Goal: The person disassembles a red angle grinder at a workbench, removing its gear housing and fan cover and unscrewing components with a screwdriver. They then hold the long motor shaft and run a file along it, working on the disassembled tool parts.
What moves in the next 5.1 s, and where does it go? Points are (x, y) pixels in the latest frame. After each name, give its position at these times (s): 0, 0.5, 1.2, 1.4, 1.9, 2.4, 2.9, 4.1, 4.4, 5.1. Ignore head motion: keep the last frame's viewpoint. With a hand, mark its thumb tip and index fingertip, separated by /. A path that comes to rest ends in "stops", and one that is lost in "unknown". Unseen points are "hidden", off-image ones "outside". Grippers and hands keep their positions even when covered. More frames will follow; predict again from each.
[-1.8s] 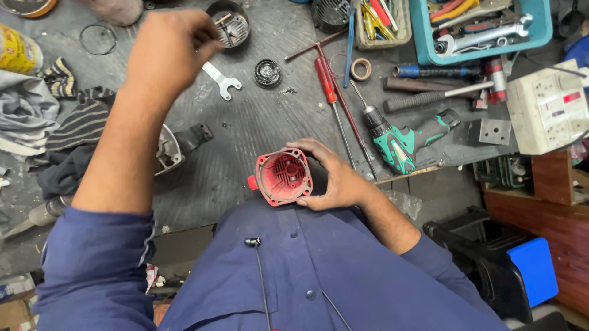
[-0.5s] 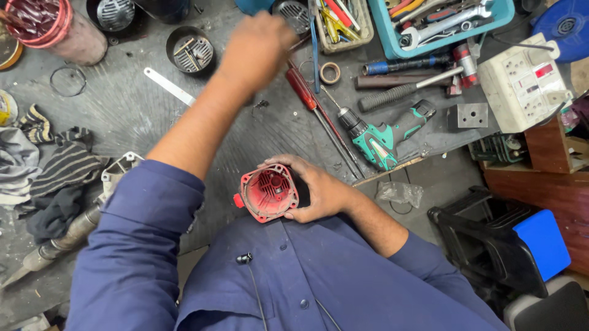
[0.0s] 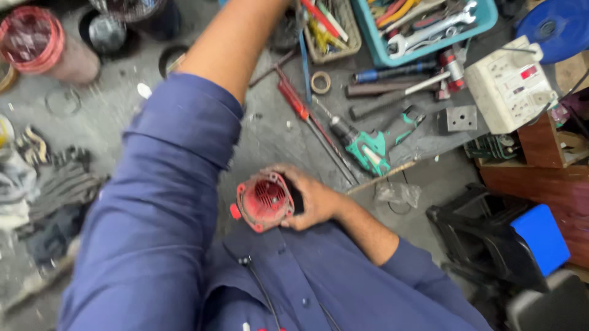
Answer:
red plastic motor housing: (264, 200) (265, 201) (270, 214) (270, 215) (273, 215) (274, 217) (273, 212) (264, 211) (262, 209) (266, 201)
yellow screwdriver with green handle: hidden hidden (231, 242) (225, 236) (221, 210) hidden hidden (247, 223) (247, 230) (244, 218)
right hand: (284, 225)/(264, 171) (270, 238)/(262, 174) (261, 245)/(268, 197) (261, 247)/(267, 198) (264, 246)/(270, 194) (260, 246)/(270, 195) (262, 246)/(270, 194) (260, 241)/(267, 187) (256, 239)/(264, 182) (263, 234)/(271, 175)

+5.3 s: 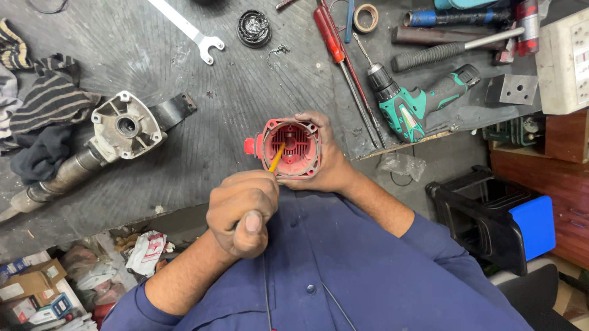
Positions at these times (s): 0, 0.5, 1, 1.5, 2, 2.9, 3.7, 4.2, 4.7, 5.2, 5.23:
red plastic motor housing: (288, 148) (286, 147) (290, 151) (289, 150) (300, 171) (285, 150) (304, 163) (299, 149) (260, 148) (289, 166) (289, 167)
yellow screwdriver with green handle: (274, 164) (278, 175) (285, 171) (288, 174) (278, 136) (280, 156) (282, 119) (268, 167) hidden hidden hidden
left hand: (260, 211)/(257, 218) (274, 243)/(269, 232) (292, 235)/(279, 231) (291, 233)/(278, 226) (301, 147)/(291, 155) (274, 210)/(265, 209) (301, 109)/(292, 124) (283, 166)/(283, 176) (314, 193)/(305, 193) (263, 193)/(265, 202) (265, 191)/(266, 199)
right hand: (280, 183)/(299, 118) (278, 181)/(298, 116) (277, 183)/(301, 120) (276, 182)/(303, 122) (271, 185)/(292, 135) (275, 186)/(298, 123) (276, 177)/(304, 131) (273, 173)/(296, 117) (279, 180)/(278, 155) (273, 193)/(286, 145) (273, 192)/(286, 145)

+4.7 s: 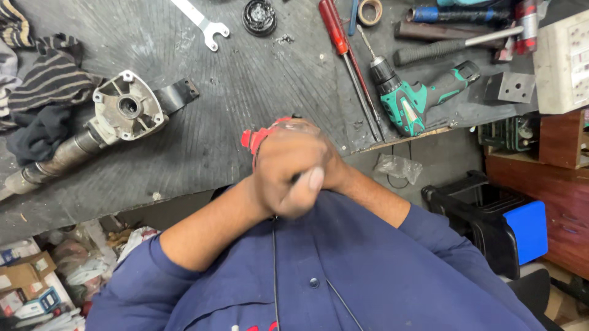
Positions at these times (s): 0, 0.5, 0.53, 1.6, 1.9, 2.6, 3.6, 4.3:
red plastic motor housing: (262, 136) (290, 155) (290, 155) (290, 146) (273, 155) (300, 109) (280, 120) (333, 96)
yellow screwdriver with green handle: hidden hidden hidden (283, 161) (266, 170) (192, 188) (193, 154) (193, 154)
small metal brush holders: hidden hidden hidden hidden hidden (280, 167) (336, 141) (271, 164)
left hand: (319, 172)/(310, 174) (268, 170)/(269, 182) (271, 168)/(270, 180) (291, 197)/(276, 205) (234, 209)/(231, 220) outside/(109, 290) (278, 133)/(256, 101) (265, 157)/(272, 148)
right hand: (281, 168)/(281, 142) (274, 181)/(290, 131) (274, 181)/(290, 131) (279, 172)/(304, 117) (268, 179)/(284, 122) (296, 142)/(324, 94) (326, 147)/(321, 143) (309, 153)/(321, 157)

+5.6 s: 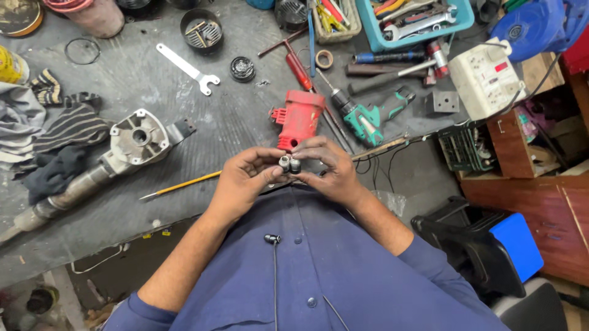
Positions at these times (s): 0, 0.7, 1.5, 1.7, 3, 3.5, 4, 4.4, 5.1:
red plastic motor housing: (299, 120) (299, 120) (299, 120) (299, 120) (275, 175) (171, 54) (128, 42) (118, 49) (118, 49)
metal gear housing with long barrel and chisel: (94, 179) (94, 179) (94, 179) (94, 179) (94, 179) (94, 179) (94, 179) (94, 179) (63, 191)
small metal brush holders: (289, 165) (289, 50) outside outside hidden hidden hidden hidden hidden
left hand: (278, 170)/(282, 156) (296, 54)/(299, 37) outside (265, 62)/(254, 47) (246, 186)/(239, 153) (150, 82)/(125, 50) (120, 57)/outside (179, 176)/(164, 160) (155, 157)/(120, 102)
right hand: (294, 174)/(298, 154) (333, 132)/(335, 103) (345, 128)/(345, 111) (338, 118)/(343, 90) (269, 204)/(285, 145) (285, 175)/(292, 148) (284, 184)/(285, 163) (275, 169)/(274, 144) (255, 157)/(244, 147)

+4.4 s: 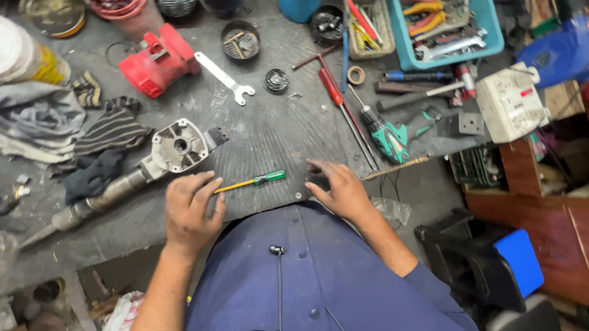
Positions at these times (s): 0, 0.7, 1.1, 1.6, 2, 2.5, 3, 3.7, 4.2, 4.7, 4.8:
metal gear housing with long barrel and chisel: (131, 182) (100, 199) (108, 193) (70, 203) (74, 203) (81, 203) (93, 200) (114, 193) (120, 193) (132, 184) (132, 184)
silver gear housing cover: (180, 145) (180, 145) (180, 145) (166, 147) (170, 154) (159, 152) (232, 169) (300, 120) (304, 114) stops
dark navy rag: (92, 175) (92, 175) (92, 175) (92, 175) (92, 175) (92, 175) (92, 175) (92, 175) (92, 175) (56, 163) (52, 165)
left hand: (219, 191)/(211, 178) (194, 170)/(166, 116) (196, 170)/(168, 112) (177, 174)/(105, 120) (182, 182)/(116, 131) (180, 178)/(104, 122) (186, 185)/(120, 130) (194, 173)/(136, 119) (202, 180)/(139, 129) (90, 168)/(71, 148) (95, 168)/(63, 140)
right hand: (308, 187)/(309, 163) (286, 173)/(277, 163) (280, 169)/(268, 138) (183, 177)/(145, 122) (183, 175)/(147, 138) (171, 175)/(133, 132) (249, 150)/(219, 154) (315, 93)/(307, 102) (247, 182)/(244, 161) (262, 175)/(255, 165) (247, 175)/(239, 157)

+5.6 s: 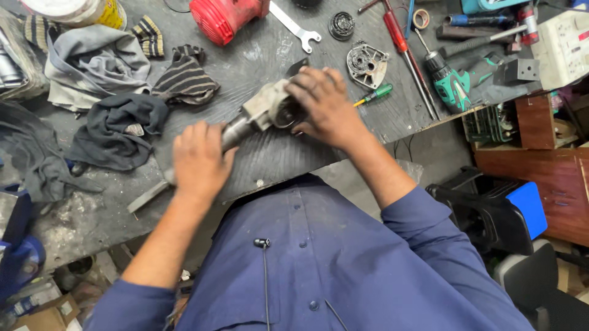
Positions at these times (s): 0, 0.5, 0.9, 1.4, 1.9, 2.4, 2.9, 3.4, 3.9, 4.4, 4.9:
metal gear housing with long barrel and chisel: (235, 131) (249, 129) (279, 120) (281, 124) (280, 127) (279, 130) (276, 131) (276, 131) (276, 131) (266, 134) (271, 135)
red-handled screwdriver: (403, 51) (403, 51) (403, 51) (402, 49) (383, 94) (398, 47) (398, 47) (416, 39) (414, 45) stops
long dark red T-handle wrench: (411, 57) (411, 57) (411, 57) (411, 57) (411, 57) (394, 11) (428, 13) (427, 35) (283, 180) (242, 194) (258, 197)
left hand: (235, 151)/(223, 125) (254, 147)/(237, 122) (288, 135)/(267, 115) (272, 157)/(259, 139) (266, 152)/(254, 141) (269, 170)/(256, 145) (264, 165)/(252, 142) (250, 158)/(231, 138) (250, 210)/(259, 193) (225, 237)/(221, 220) (244, 242)/(241, 225)
right hand: (296, 130)/(288, 86) (340, 130)/(342, 110) (396, 92)/(396, 82) (407, 59)/(414, 52) (400, 98)/(402, 91) (407, 53)/(412, 50) (421, 48)/(438, 37) (429, 45)/(437, 43) (300, 160)/(295, 155) (297, 119)/(285, 84) (300, 120)/(292, 87)

